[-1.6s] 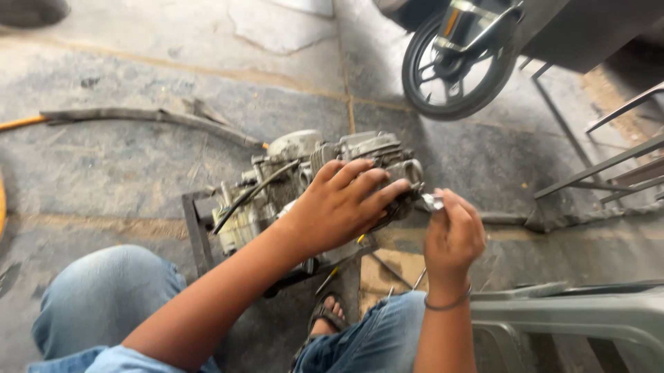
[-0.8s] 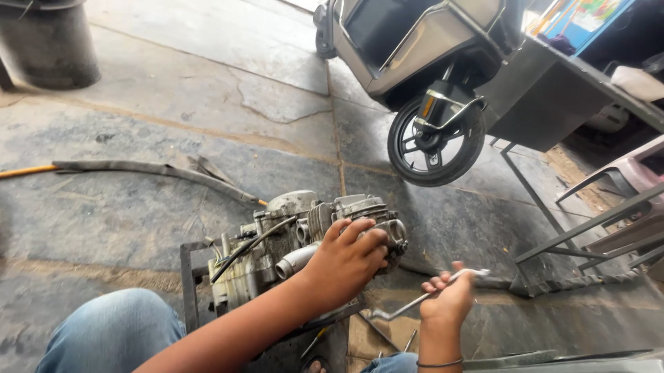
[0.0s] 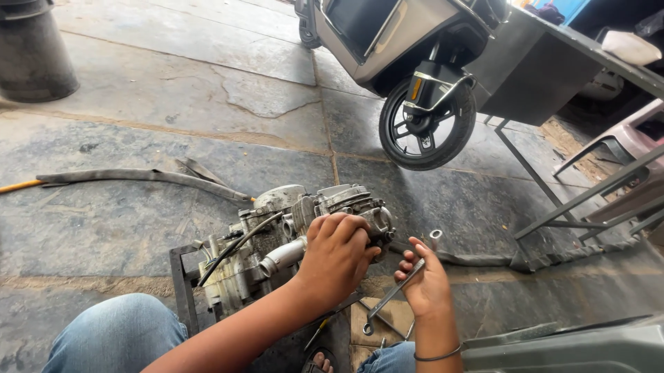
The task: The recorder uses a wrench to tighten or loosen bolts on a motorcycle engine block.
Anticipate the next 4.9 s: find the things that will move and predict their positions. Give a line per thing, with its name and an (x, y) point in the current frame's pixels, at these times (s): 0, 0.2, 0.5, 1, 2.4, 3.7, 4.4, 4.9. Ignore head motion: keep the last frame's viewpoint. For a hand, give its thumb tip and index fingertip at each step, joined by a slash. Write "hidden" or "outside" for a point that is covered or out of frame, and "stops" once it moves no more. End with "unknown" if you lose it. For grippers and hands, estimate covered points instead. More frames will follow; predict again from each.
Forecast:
silver offset ring wrench: (403, 282) (408, 281) (447, 271) (418, 286) (423, 289) (438, 273) (441, 255) (456, 299)
left hand: (374, 253)/(367, 236) (375, 251)/(362, 234) (369, 248)/(363, 237) (359, 252)/(369, 235) (367, 258)/(380, 240) (388, 258)/(379, 244) (385, 260)/(375, 240) (402, 267)/(396, 223)
right hand: (420, 246)/(412, 241) (441, 244)/(425, 239) (498, 263)/(489, 256) (455, 263)/(440, 259) (454, 276)/(439, 272) (463, 246)/(452, 241) (432, 253)/(438, 237) (426, 271)/(433, 254)

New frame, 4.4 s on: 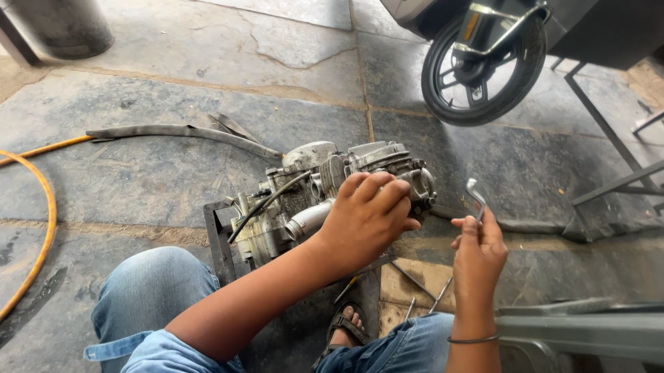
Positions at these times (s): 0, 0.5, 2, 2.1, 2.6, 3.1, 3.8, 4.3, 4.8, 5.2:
silver offset ring wrench: (478, 220) (493, 268) (500, 205) (488, 185) (486, 185) (487, 170) (500, 220) (516, 248) (496, 264) (468, 165)
left hand: (416, 224)/(405, 202) (435, 233)/(431, 185) (430, 221)/(425, 206) (427, 220)/(425, 205) (419, 220)/(420, 205) (425, 221)/(430, 203) (433, 218)/(429, 207) (439, 224)/(433, 206) (432, 218)/(429, 208) (428, 217)/(423, 207)
right hand: (469, 217)/(476, 200) (461, 237)/(470, 219) (439, 213)/(477, 202) (438, 201)/(472, 178) (471, 155)/(476, 174) (469, 151)/(496, 148) (520, 219)/(530, 216) (501, 223)/(481, 219) (471, 212)/(454, 212) (452, 179)/(440, 187)

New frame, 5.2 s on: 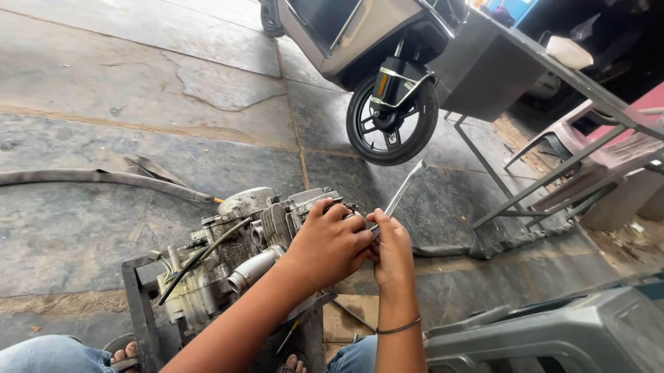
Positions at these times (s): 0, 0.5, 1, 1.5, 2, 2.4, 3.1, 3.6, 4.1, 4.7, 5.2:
silver offset ring wrench: (396, 199) (416, 291) (434, 264) (434, 212) (427, 262) (421, 262) (410, 190) (434, 252) (439, 257) (436, 250) (392, 169)
left hand: (365, 250)/(360, 241) (365, 248)/(371, 229) (368, 248)/(363, 235) (366, 247)/(366, 233) (365, 247)/(367, 234) (367, 248)/(365, 234) (365, 245)/(363, 234) (372, 249)/(368, 235) (375, 250)/(373, 229) (379, 252)/(376, 236) (377, 247)/(375, 237)
right hand: (384, 212)/(374, 219) (398, 242)/(383, 240) (394, 223)/(384, 224) (392, 214)/(390, 212) (405, 236)/(401, 235) (402, 235)/(395, 233) (380, 209)/(371, 209) (403, 235)/(395, 232) (407, 237)/(400, 233) (410, 235)/(401, 231) (388, 203)/(371, 201)

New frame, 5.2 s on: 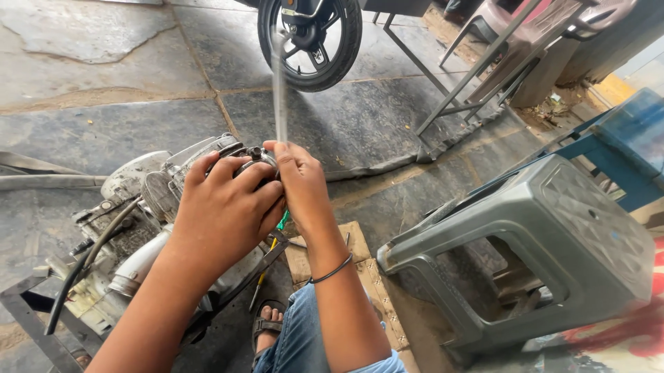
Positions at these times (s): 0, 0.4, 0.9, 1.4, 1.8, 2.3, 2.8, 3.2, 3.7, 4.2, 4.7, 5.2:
silver offset ring wrench: (280, 104) (329, 92) (369, 176) (356, 167) (324, 128) (193, 99) (377, 104) (344, 143) (323, 140) (310, 139) (308, 141) (317, 145)
left hand: (280, 200)/(276, 190) (282, 204)/(285, 181) (296, 200)/(291, 176) (269, 188)/(282, 161) (258, 187)/(268, 157) (261, 189)/(257, 165) (258, 205)/(253, 177) (216, 212)/(224, 199) (217, 223)/(213, 194) (252, 223)/(257, 197) (275, 210)/(252, 195) (254, 219)/(259, 197)
right hand: (286, 146)/(270, 148) (304, 159)/(294, 152) (342, 169)/(338, 179) (329, 160)/(327, 167) (308, 145)/(296, 140) (276, 144)/(265, 153) (380, 151)/(373, 140) (319, 173)/(321, 165) (289, 180)/(298, 170) (282, 181)/(290, 178) (282, 182)/(283, 171) (286, 184)/(294, 176)

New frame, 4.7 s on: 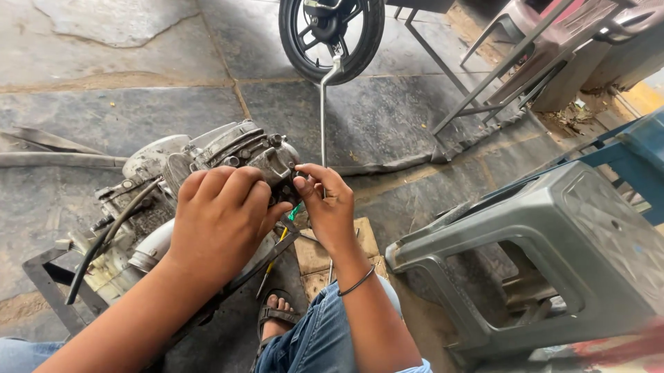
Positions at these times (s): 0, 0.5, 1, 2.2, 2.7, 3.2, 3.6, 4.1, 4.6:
silver offset ring wrench: (324, 140) (332, 145) (332, 146) (322, 144) (302, 141) (313, 160) (302, 146) (311, 143) (304, 146)
small engine bolt: (298, 174) (302, 176) (303, 174) (297, 173) (283, 176) (299, 178) (297, 178) stops
left hand: (285, 209)/(263, 193) (264, 217)/(271, 195) (263, 218)/(272, 193) (267, 213)/(271, 192) (267, 214)/(259, 196) (275, 219)/(263, 203) (270, 214)/(268, 197) (279, 218)/(260, 191) (269, 211)/(258, 197)

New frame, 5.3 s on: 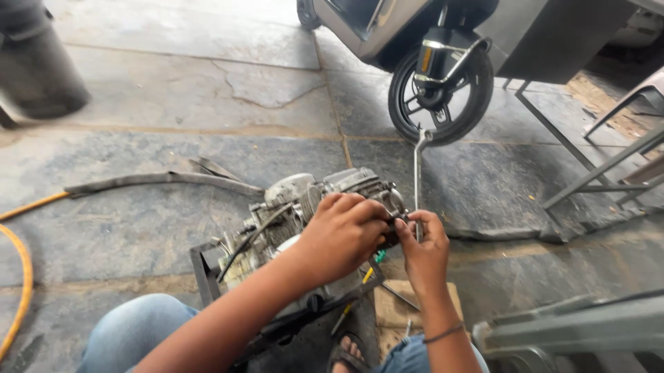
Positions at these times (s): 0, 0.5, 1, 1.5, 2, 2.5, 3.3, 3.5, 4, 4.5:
left hand: (380, 241)/(382, 232) (377, 246)/(380, 233) (385, 247)/(385, 220) (388, 248)/(384, 225) (384, 246)/(382, 223) (384, 245)/(378, 213) (387, 241)/(378, 220) (374, 244)/(383, 227) (376, 248)/(368, 221) (386, 243)/(385, 226)

